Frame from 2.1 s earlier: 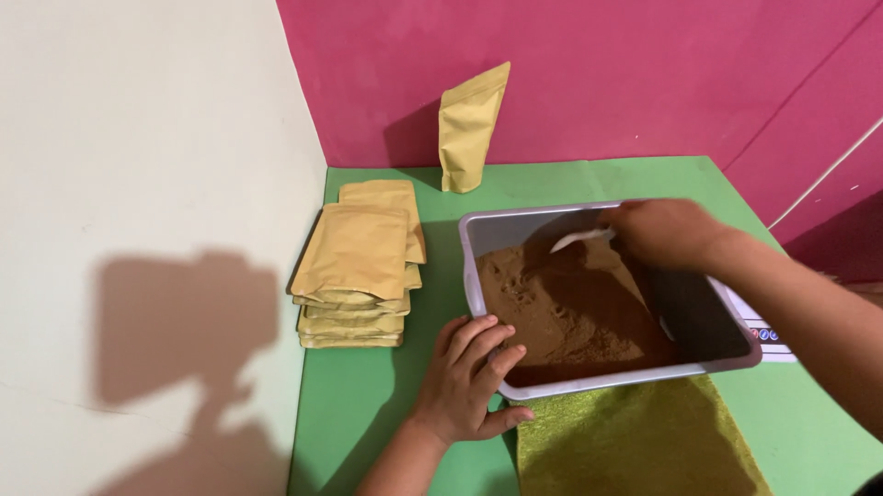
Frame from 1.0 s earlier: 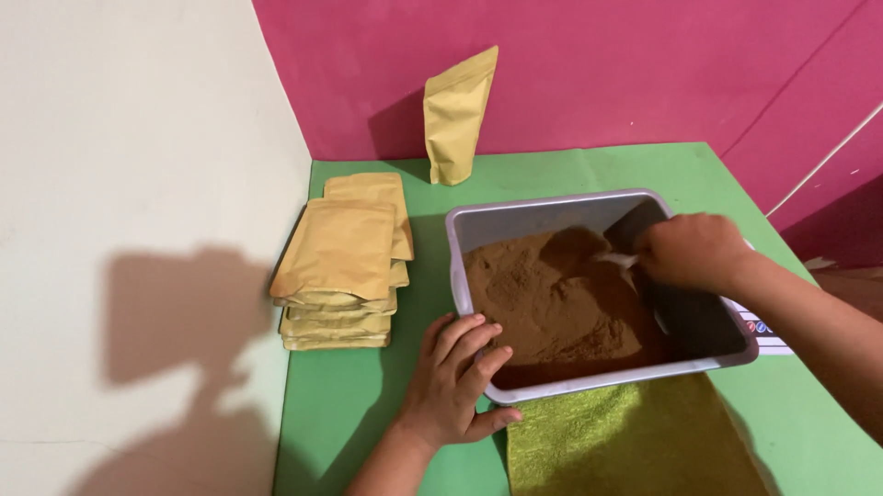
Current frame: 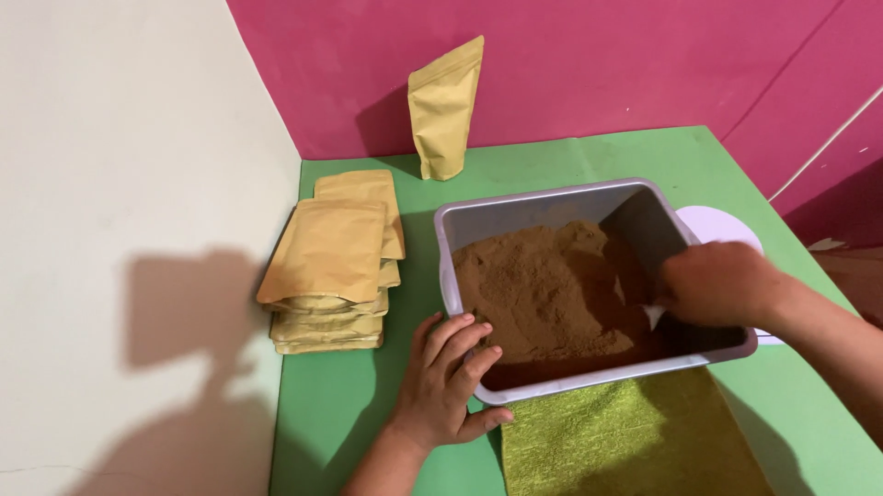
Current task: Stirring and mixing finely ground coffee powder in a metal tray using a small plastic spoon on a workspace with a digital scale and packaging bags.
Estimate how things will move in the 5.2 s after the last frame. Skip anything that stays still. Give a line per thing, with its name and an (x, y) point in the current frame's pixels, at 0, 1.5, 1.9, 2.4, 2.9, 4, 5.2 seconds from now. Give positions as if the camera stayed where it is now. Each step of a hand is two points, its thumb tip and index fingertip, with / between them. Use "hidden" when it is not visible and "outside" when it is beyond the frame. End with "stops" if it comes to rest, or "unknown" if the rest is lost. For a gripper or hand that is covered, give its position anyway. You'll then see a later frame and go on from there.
small white plastic spoon: (655, 311) (502, 245) (487, 272) (542, 234) (500, 255) (477, 297) (507, 255)
right hand: (658, 296)/(678, 299) (525, 247)/(512, 251) (520, 260)/(505, 266) (564, 233)/(567, 240) (521, 247)/(514, 250) (509, 292)/(492, 294) (523, 241)/(530, 245)

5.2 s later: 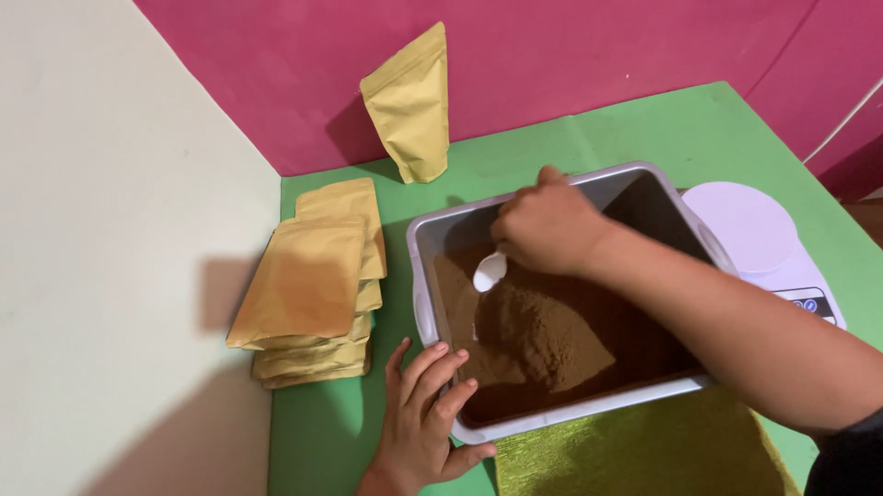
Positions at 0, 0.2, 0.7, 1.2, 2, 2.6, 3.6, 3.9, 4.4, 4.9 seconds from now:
small white plastic spoon: (495, 263) (490, 311) (552, 251) (523, 249) (517, 224) stops
left hand: (494, 449)/(475, 384) (492, 449)/(476, 381) (491, 451)/(476, 380) (492, 451)/(476, 382) (499, 441)/(478, 380) (459, 388)/(455, 368) (477, 396)/(476, 390) (478, 397)/(476, 384) (482, 405)/(478, 385) (489, 412)/(479, 384)
right hand: (511, 247)/(519, 250) (493, 287)/(486, 295) (559, 233)/(566, 233) (523, 225)/(509, 225) (587, 297)/(594, 299) (502, 323)/(508, 305) (547, 289)/(580, 279) (545, 273)/(553, 281) (553, 288)/(575, 295) (564, 304)/(572, 301)

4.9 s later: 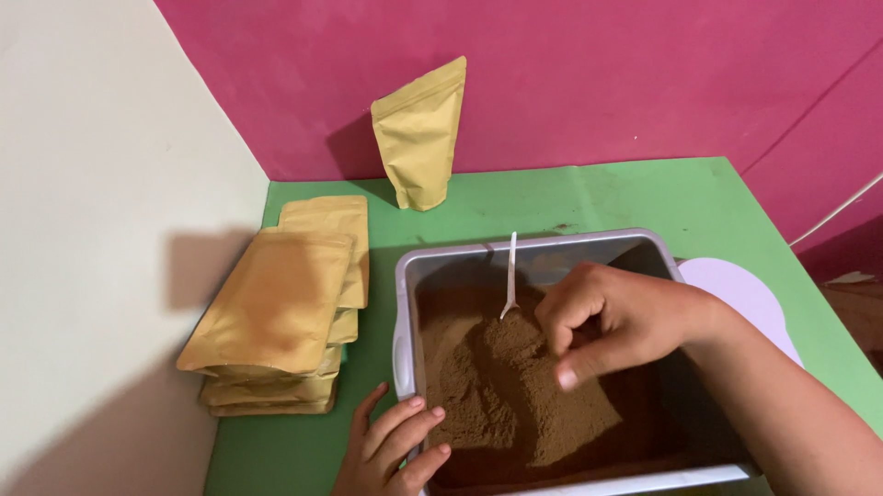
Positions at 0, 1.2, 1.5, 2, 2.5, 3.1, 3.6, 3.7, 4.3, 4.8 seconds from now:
left hand: (453, 480)/(446, 447) outside/(443, 444) outside/(439, 450) outside/(445, 445) outside/(444, 445) (438, 459)/(438, 442) outside/(440, 445) outside/(441, 446) (436, 477)/(438, 445) (435, 457)/(435, 440)
right hand: (554, 383)/(561, 378) (607, 359)/(640, 363) (517, 396)/(535, 395) (496, 424)/(498, 424) (542, 429)/(582, 410) (534, 396)/(596, 374) (543, 384)/(583, 361) (539, 369)/(592, 355) (546, 302)/(554, 305) (543, 281)/(541, 291)

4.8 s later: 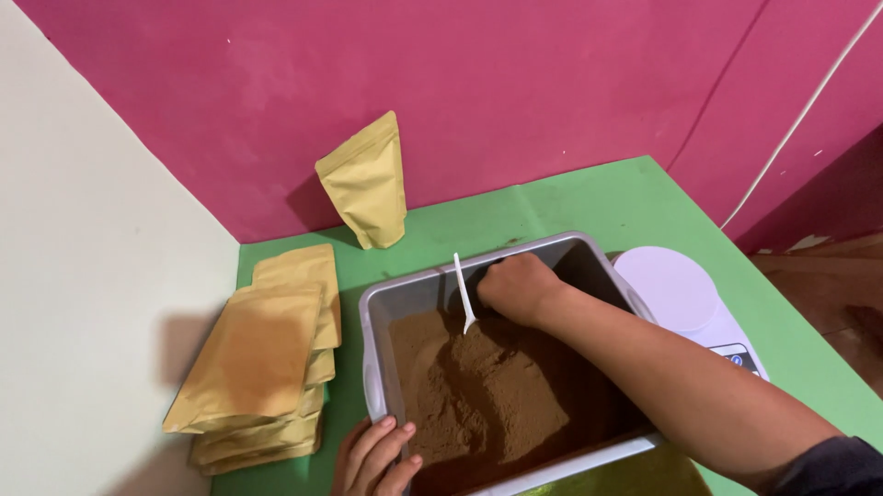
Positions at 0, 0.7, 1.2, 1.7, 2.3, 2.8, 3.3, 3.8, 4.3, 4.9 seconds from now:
small white plastic spoon: (464, 295) (464, 295) (464, 295) (464, 295) (464, 295) (464, 295) (464, 295) (464, 295) (471, 287) (439, 302)
left hand: (420, 473)/(419, 458) (417, 469)/(417, 459) (418, 479)/(422, 458) (424, 478)/(424, 462) (424, 486)/(424, 458) (424, 480)/(424, 458) (439, 489)/(428, 452) outside/(425, 457) outside/(428, 457) outside/(434, 450)
right hand: (506, 294)/(507, 303) (505, 295)/(506, 302) (493, 318)/(503, 329) (506, 367)/(517, 370) (507, 367)/(515, 364) (509, 349)/(503, 365) (500, 320)/(498, 322) (488, 274)/(525, 286) (470, 289)/(477, 286) (436, 303)/(439, 303)

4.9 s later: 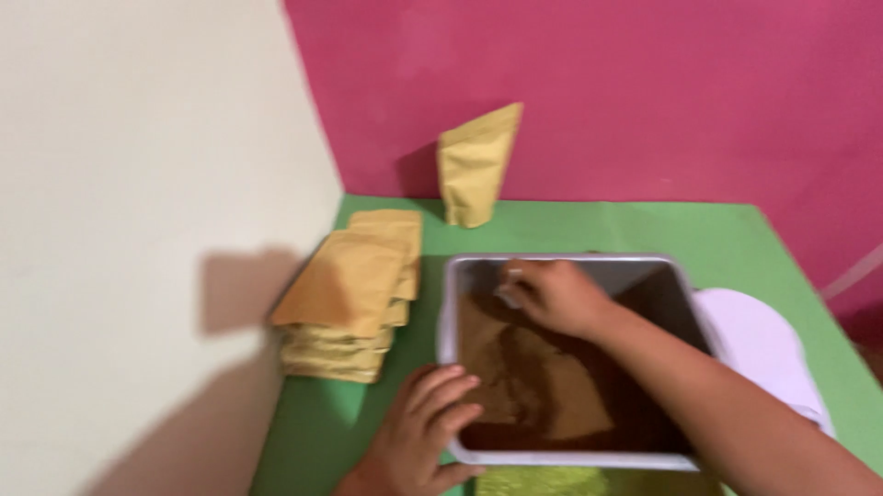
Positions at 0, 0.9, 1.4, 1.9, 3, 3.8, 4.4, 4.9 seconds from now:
small white plastic spoon: (509, 287) (519, 271) (525, 287) (523, 288) (481, 303) (508, 282) (510, 276) (515, 286)
left hand: (482, 471)/(478, 410) (428, 448)/(435, 407) (447, 480)/(442, 409) (450, 476)/(443, 409) (464, 474)/(459, 411) stops
right hand: (506, 286)/(508, 287) (518, 268)/(517, 260) (520, 277)/(523, 275) (520, 273)/(518, 272) (479, 307)/(478, 307) (505, 275)/(513, 270) (509, 281)/(521, 278) (510, 275)/(521, 274)

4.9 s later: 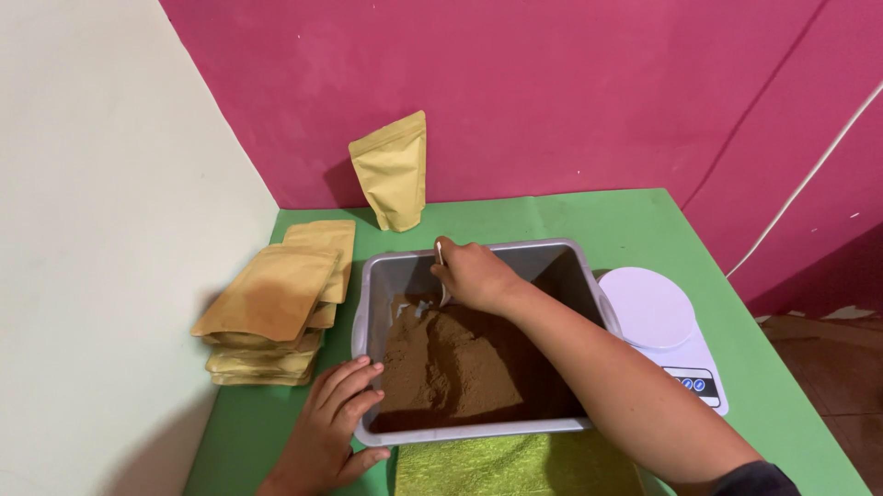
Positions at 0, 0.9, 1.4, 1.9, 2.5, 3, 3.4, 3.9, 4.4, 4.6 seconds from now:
small white plastic spoon: (443, 277) (423, 285) (430, 274) (418, 278) (423, 287) (427, 305) (441, 311) (425, 309) (407, 337) (414, 322)
right hand: (437, 267)/(448, 265) (422, 281)/(420, 276) (430, 264)/(439, 261) (417, 281)/(418, 279) (424, 290)/(421, 291) (429, 305)/(423, 306) (448, 295)/(456, 310) (455, 301)/(435, 302) (428, 319)/(415, 324) (429, 307)/(425, 313)

